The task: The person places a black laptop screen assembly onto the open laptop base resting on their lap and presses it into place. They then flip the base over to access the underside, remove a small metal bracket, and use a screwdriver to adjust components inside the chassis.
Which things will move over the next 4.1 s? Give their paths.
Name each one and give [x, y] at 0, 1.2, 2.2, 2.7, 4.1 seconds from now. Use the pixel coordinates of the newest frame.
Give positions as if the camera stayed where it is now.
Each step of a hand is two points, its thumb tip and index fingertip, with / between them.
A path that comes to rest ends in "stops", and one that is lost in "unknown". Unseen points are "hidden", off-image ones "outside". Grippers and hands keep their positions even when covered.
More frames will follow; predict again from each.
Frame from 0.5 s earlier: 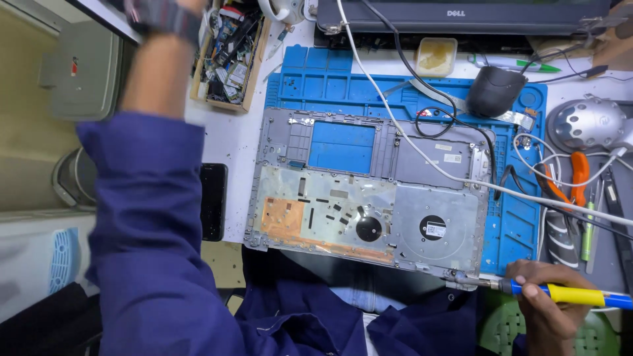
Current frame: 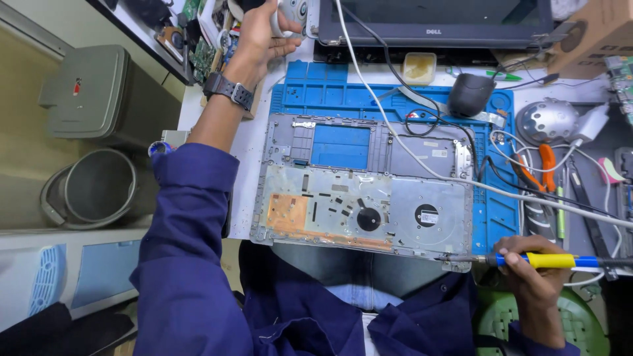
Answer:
white mug with circle pattern: [289, 13] [427, 280] [429, 288] [422, 290] [437, 295]
left hand: outside/[285, 28] [333, 312]/[311, 322] [342, 317]/[312, 318] [337, 315]/[312, 312] [340, 336]/[332, 347]

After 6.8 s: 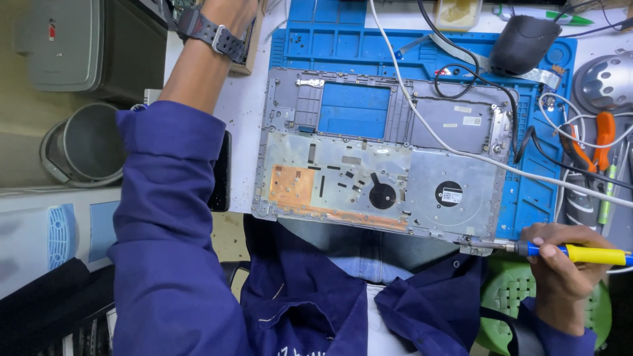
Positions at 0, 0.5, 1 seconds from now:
blue and yellow soldering iron: [569, 253] [569, 253] [541, 255]
right hand: [542, 247]/[542, 244] [544, 247]/[543, 245] [559, 256]/[555, 256]

